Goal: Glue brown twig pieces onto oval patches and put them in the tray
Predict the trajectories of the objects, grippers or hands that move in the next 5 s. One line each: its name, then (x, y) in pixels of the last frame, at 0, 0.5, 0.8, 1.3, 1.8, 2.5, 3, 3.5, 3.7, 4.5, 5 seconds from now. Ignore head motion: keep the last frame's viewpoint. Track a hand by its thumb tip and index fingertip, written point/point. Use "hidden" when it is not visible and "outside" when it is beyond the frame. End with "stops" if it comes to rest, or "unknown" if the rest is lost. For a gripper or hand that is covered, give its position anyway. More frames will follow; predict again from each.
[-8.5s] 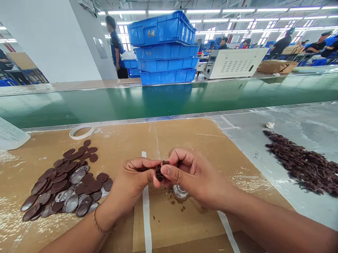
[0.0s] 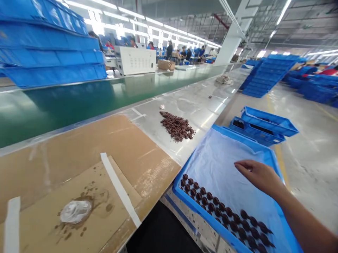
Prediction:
brown twig piece: hidden hidden hidden (45, 162) (58, 198) (61, 207) (62, 208) (69, 203) (69, 203) (65, 195) (19, 192)
right hand: (237, 165)/(235, 167) (153, 104)/(155, 103) unknown

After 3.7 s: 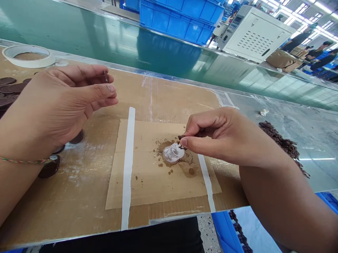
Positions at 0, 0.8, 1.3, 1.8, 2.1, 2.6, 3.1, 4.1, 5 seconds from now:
brown oval patch: (106, 77) (108, 76) (153, 110) (164, 122) (155, 114) (141, 109) (150, 114) (155, 113) (155, 112)
brown twig piece: (182, 142) (200, 135) (202, 106) (189, 102) (199, 92) (190, 93) (172, 95) (185, 89) (166, 107)
left hand: (115, 90)/(112, 72) (118, 90)/(114, 73) (160, 121)/(160, 99) (173, 134)/(175, 106) (153, 108)/(168, 110) (155, 108)/(158, 116) (166, 123)/(171, 106) (161, 128)/(168, 100) (163, 122)/(168, 102)
right hand: (184, 142)/(192, 148) (195, 131)/(205, 138) (207, 96)/(203, 104) (190, 103)/(187, 105) (203, 92)/(206, 92) (199, 90)/(195, 90) (184, 89)/(179, 92) (193, 85)/(192, 84) (167, 113)/(171, 118)

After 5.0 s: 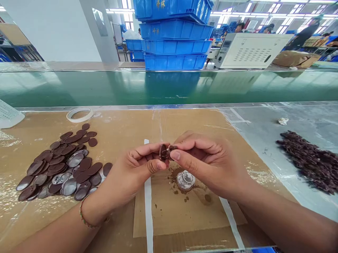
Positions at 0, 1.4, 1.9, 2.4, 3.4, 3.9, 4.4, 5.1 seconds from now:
brown oval patch: (163, 153) (162, 170) (164, 180) (167, 191) (167, 177) (169, 177) (169, 176) (176, 170)
brown twig piece: (170, 151) (170, 163) hidden hidden (169, 171) (170, 170) (170, 168) (176, 164)
left hand: (170, 159)/(172, 145) (179, 167)/(163, 171) unknown
right hand: (171, 154)/(174, 160) (164, 174)/(184, 173) unknown

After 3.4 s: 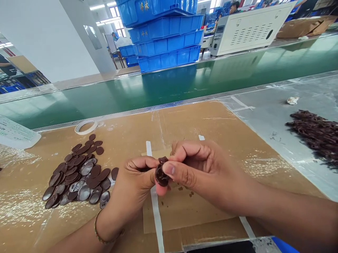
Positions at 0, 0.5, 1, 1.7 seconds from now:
brown oval patch: (161, 176) (163, 175) (164, 174) (171, 168)
brown twig piece: (163, 169) (164, 168) (164, 167) (171, 162)
left hand: (177, 175)/(161, 181) (179, 173)/(163, 185) (178, 170)/(165, 180) (179, 176)/(176, 169)
right hand: (153, 181)/(178, 182) (155, 174)/(179, 175) (154, 176)/(179, 169) (166, 157)/(173, 158)

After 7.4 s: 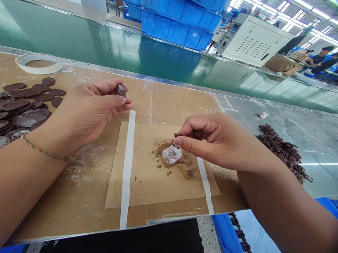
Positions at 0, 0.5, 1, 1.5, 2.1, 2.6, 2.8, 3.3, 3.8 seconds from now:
brown oval patch: (121, 91) (122, 90) (122, 89) (123, 88) (124, 89) (125, 86) (136, 93) (162, 113) (170, 117)
brown twig piece: (176, 140) (175, 140) (176, 141) (179, 141) (177, 141) (205, 128) (209, 119) (211, 93) (191, 104)
left hand: (132, 97)/(132, 91) (132, 97)/(133, 91) (132, 97)/(132, 89) (131, 97)/(133, 86) (134, 97)/(133, 86) (135, 97)/(133, 84) (144, 102)/(141, 86) (167, 124)/(167, 102) (178, 133)/(177, 104)
right hand: (175, 140)/(183, 148) (174, 142)/(181, 149) (175, 142)/(183, 149) (178, 144)/(185, 149) (178, 144)/(185, 150) (192, 125)/(204, 129) (206, 110)/(212, 118) (218, 83)/(213, 96) (194, 100)/(188, 107)

